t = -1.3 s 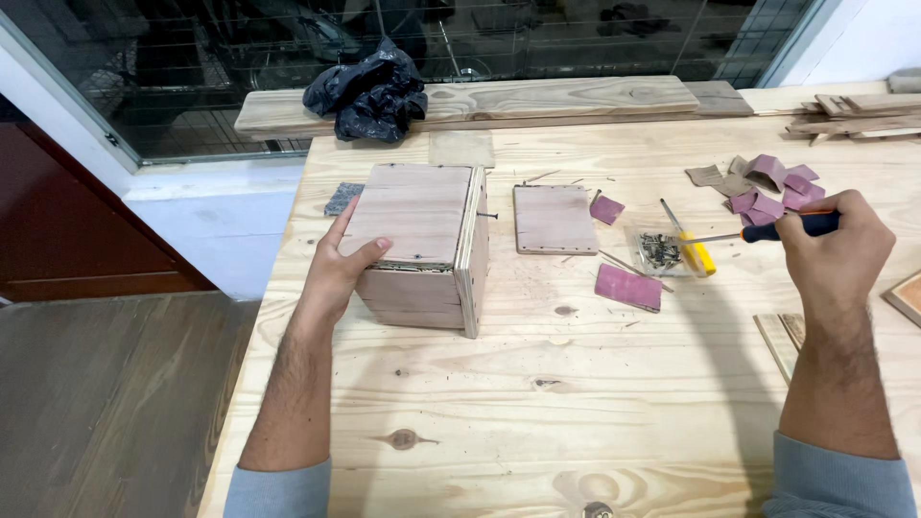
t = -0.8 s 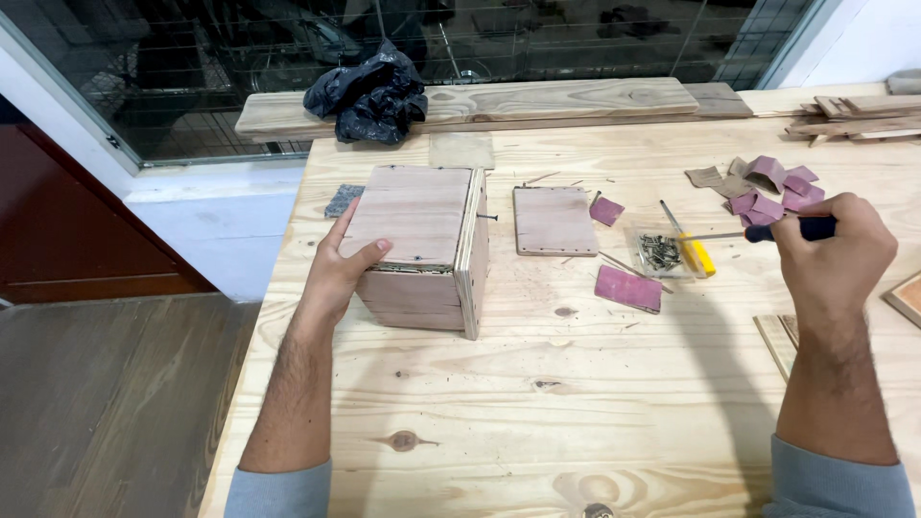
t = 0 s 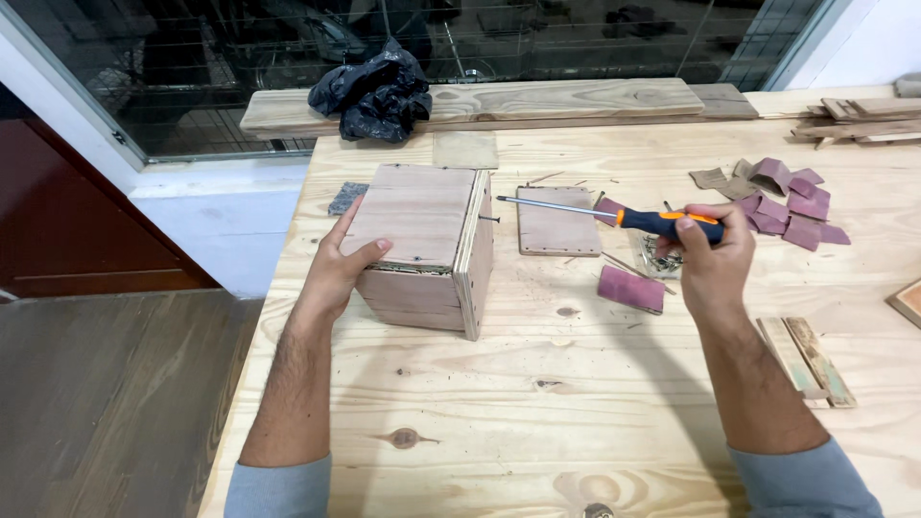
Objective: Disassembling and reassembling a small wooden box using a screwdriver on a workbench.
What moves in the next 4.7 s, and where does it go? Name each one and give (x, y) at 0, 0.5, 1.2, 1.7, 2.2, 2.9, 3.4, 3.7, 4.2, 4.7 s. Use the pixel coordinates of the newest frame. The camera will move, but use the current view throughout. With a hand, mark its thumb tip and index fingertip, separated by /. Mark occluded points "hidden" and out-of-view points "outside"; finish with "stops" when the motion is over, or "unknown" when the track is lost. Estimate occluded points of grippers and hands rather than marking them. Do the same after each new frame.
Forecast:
screwdriver with dark blue and orange handle: (636, 220) (624, 207) (623, 198) (623, 200) (624, 203) (631, 201) (632, 204) (633, 205) (630, 208) (635, 201)
right hand: (684, 217)/(693, 215) (668, 207)/(676, 200) (669, 206)/(681, 185) (656, 208)/(673, 176) (694, 189)/(666, 191) (673, 217)/(694, 187) (680, 214)/(692, 171) (682, 225)/(701, 175) (712, 184)/(686, 180) (676, 217)/(691, 179)

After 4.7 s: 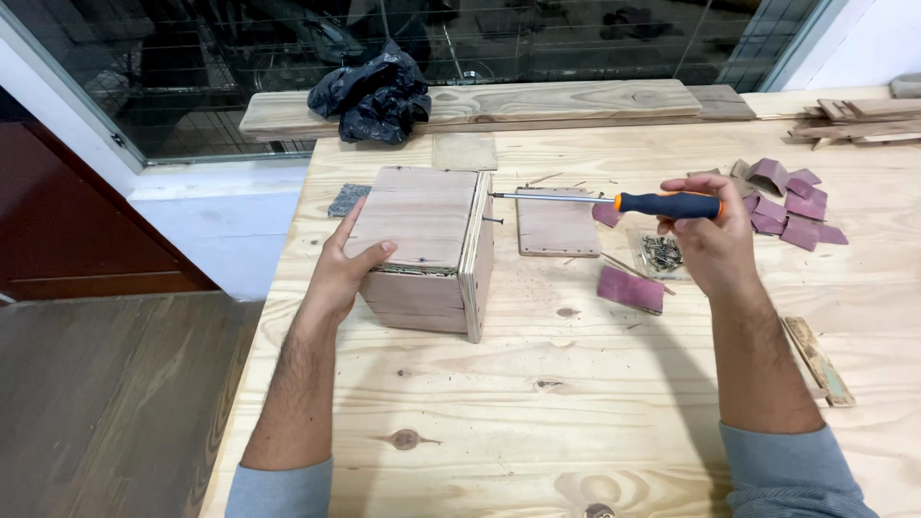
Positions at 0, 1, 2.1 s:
screwdriver with dark blue and orange handle: (635, 203) (565, 264) hidden
right hand: (676, 219)/(691, 181) (572, 292)/(572, 259) (494, 198)/(499, 186)

